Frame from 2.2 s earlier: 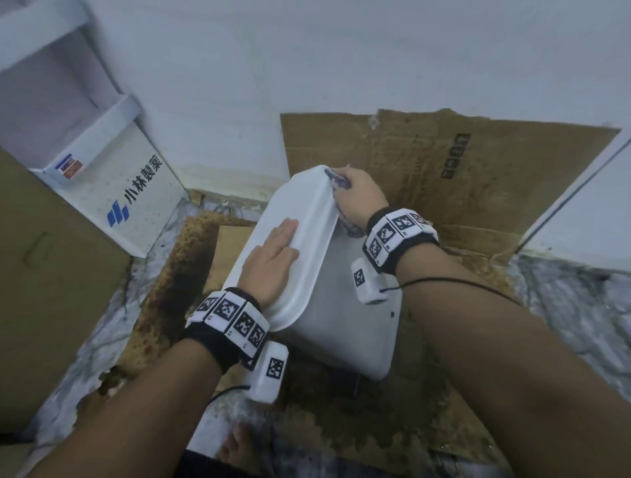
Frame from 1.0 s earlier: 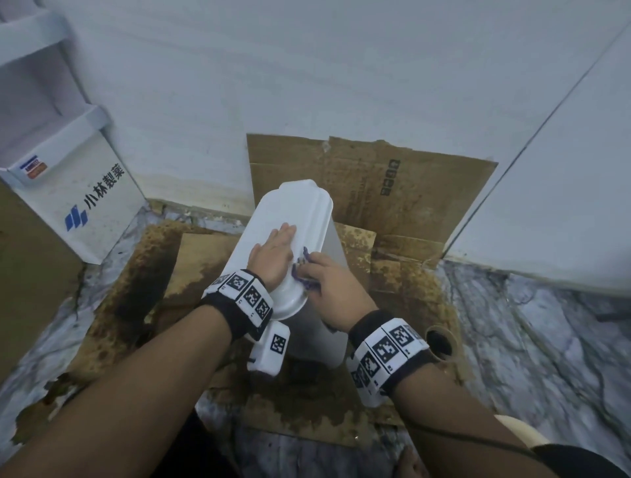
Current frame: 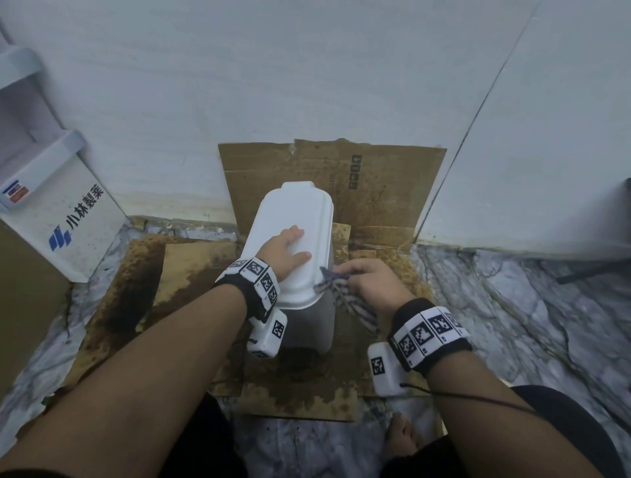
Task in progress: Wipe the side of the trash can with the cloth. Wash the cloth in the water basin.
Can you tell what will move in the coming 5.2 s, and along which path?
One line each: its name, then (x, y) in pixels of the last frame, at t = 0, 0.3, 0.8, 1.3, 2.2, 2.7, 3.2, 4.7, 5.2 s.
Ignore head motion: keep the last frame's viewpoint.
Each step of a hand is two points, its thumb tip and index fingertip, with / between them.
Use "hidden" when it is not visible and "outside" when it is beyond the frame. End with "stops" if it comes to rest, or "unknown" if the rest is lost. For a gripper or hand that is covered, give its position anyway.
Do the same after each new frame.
white pedal trash can: (294, 264) (305, 270) (318, 270) (318, 270) (318, 270) (318, 270) (318, 270) (333, 262) (336, 278)
checkered cloth: (345, 294) (349, 300) (403, 267) hidden hidden (525, 458) stops
left hand: (307, 251)/(300, 228) (326, 261)/(318, 236) (298, 254)/(295, 239) unknown
right hand: (352, 288)/(331, 280) (343, 282)/(331, 273) (402, 259)/(385, 240) unknown

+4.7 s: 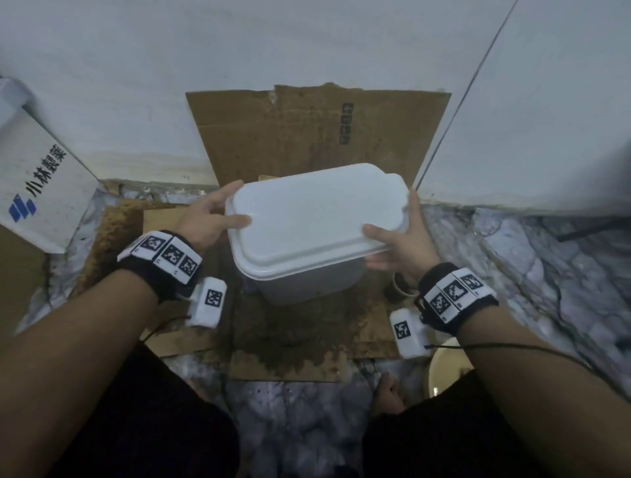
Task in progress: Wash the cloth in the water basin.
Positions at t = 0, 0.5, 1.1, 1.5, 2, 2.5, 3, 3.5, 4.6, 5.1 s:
white pedal trash can: (315, 232) (319, 249) (316, 250) (315, 248) (334, 286) stops
checkered cloth: (507, 421) (507, 421) (507, 421) (507, 421) (507, 421) (507, 421) (490, 403) (470, 396) (493, 398) (495, 395)
left hand: (253, 221)/(243, 187) (270, 231)/(266, 205) (268, 237)/(265, 200) (274, 232)/(253, 189) (426, 218)/(424, 183) (572, 366)/(567, 336) (483, 417)/(484, 403) (467, 404)/(472, 398) (479, 400)/(484, 399) (505, 388)/(487, 402)
right hand: (363, 228)/(399, 188) (395, 228)/(408, 221) (390, 238)/(408, 217) (390, 239)/(407, 214) (500, 259)/(505, 217) outside (511, 426)/(507, 407) (456, 408)/(476, 394) (509, 412)/(497, 392) (510, 395)/(497, 380)

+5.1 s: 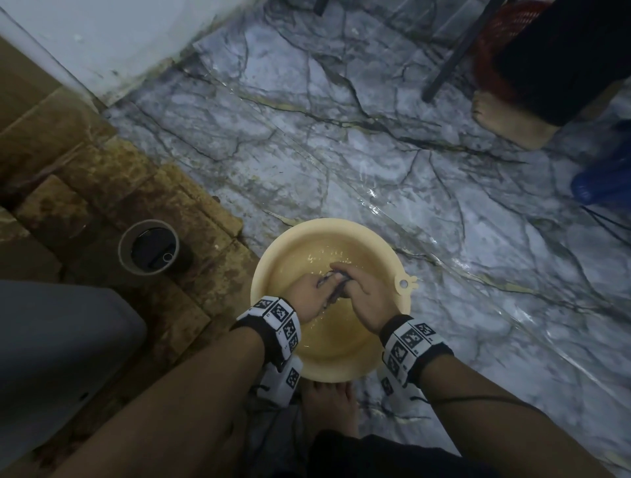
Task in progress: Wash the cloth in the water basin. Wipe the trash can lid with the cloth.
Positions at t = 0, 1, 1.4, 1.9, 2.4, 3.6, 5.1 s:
left hand: (339, 270)/(331, 304) (321, 266)/(322, 291) (332, 272)/(331, 304) (335, 269)/(322, 296) (342, 267)/(323, 293) (314, 234)/(315, 235) unknown
right hand: (344, 277)/(330, 265) (325, 286)/(327, 251) (339, 256)/(332, 240) (341, 261)/(326, 264) (339, 262)/(343, 290) (337, 244)/(337, 264) unknown

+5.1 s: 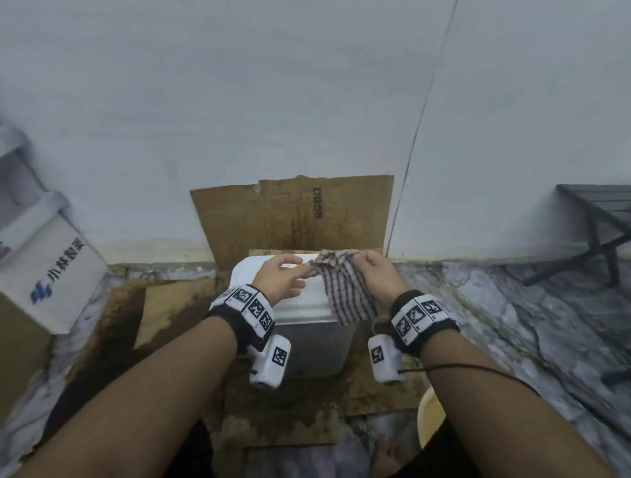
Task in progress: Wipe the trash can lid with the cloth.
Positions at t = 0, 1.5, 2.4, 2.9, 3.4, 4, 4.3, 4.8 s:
white pedal trash can: (298, 313) (316, 307) (301, 308) (300, 309) (300, 310) (302, 308) (301, 307) (303, 302)
checkered cloth: (344, 286) (245, 266) (337, 278) (363, 299) (363, 314) (358, 316) (346, 322) (298, 331)
left hand: (310, 263)/(304, 263) (245, 322)/(234, 286) (250, 317)/(243, 281) (251, 317)/(238, 282) (252, 316)/(237, 283) (247, 317)/(235, 285) stops
right hand: (353, 253)/(348, 265) (230, 281)/(237, 258) (331, 298)/(336, 276) (350, 304)/(367, 290) (351, 310)/(364, 298) (357, 307)/(362, 301) (348, 316)/(357, 310) (298, 323)/(308, 312)

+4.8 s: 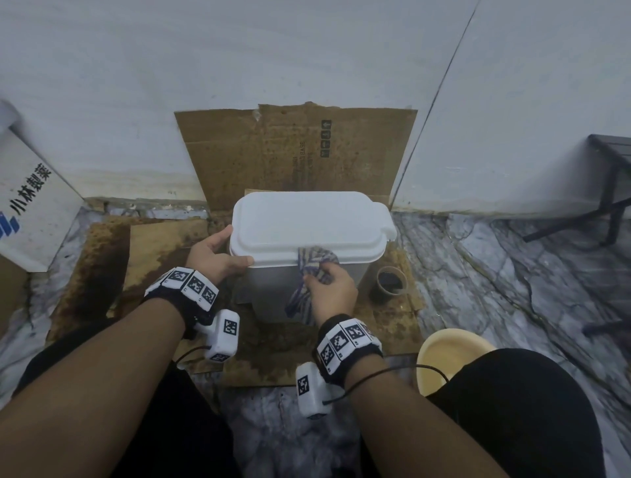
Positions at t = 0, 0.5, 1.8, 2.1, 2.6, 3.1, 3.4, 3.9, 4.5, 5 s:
white pedal trash can: (306, 248) (306, 254) (255, 248) (230, 252) (226, 250) (221, 250) (222, 249) (220, 246) (217, 239) (217, 235)
checkered cloth: (309, 281) (364, 256) (292, 211) (261, 215) (262, 237) (260, 235) (258, 231) (242, 233) (285, 256) (308, 264)
left hand: (253, 261)/(232, 229) (254, 264)/(241, 228) (279, 205)/(264, 178) (239, 208)/(228, 176) (231, 207)/(219, 174) (224, 206)/(213, 172) (222, 204)/(211, 171) (205, 203)/(194, 169) (187, 202)/(180, 170) (179, 200)/(172, 170)
right hand: (309, 273)/(320, 261) (372, 250)/(368, 241) (302, 218)/(286, 175) (270, 218)/(267, 181) (252, 233)/(248, 201) (250, 231)/(244, 203) (248, 230)/(243, 202) (232, 235)/(227, 185) (283, 266)/(279, 223) (305, 274)/(306, 237)

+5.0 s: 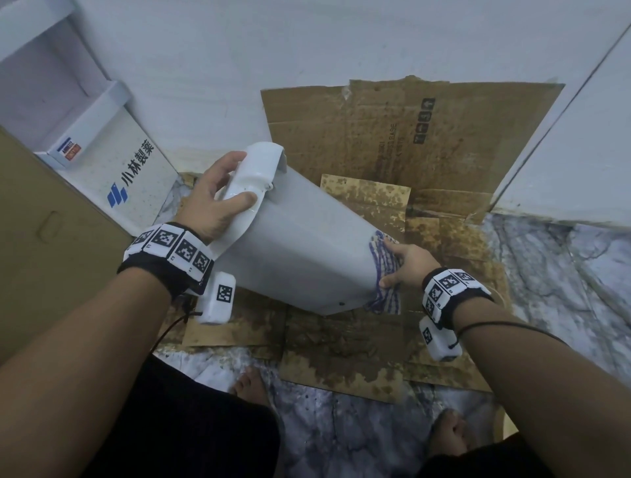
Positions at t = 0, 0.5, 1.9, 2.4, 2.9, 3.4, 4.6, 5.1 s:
white pedal trash can: (291, 237) (296, 241) (290, 239) (288, 235) (316, 240) (341, 257) (397, 260) (385, 267)
checkered cloth: (385, 273) (382, 235) (343, 227) (383, 254) (404, 250) (397, 233) (479, 245) (452, 246)
left hand: (255, 195)/(251, 160) (255, 200)/(251, 162) (250, 202)/(245, 165) (243, 200)/(243, 168) (281, 200)/(274, 159) (382, 236)/(364, 175) (488, 284)/(481, 237) (337, 272)/(312, 217)
right hand: (380, 285)/(386, 240) (389, 241)/(369, 200) (326, 228)/(319, 186) (369, 252)/(361, 222) (410, 237)/(392, 223) (400, 219)/(378, 181) (486, 215)/(498, 204) (442, 257)/(462, 216)

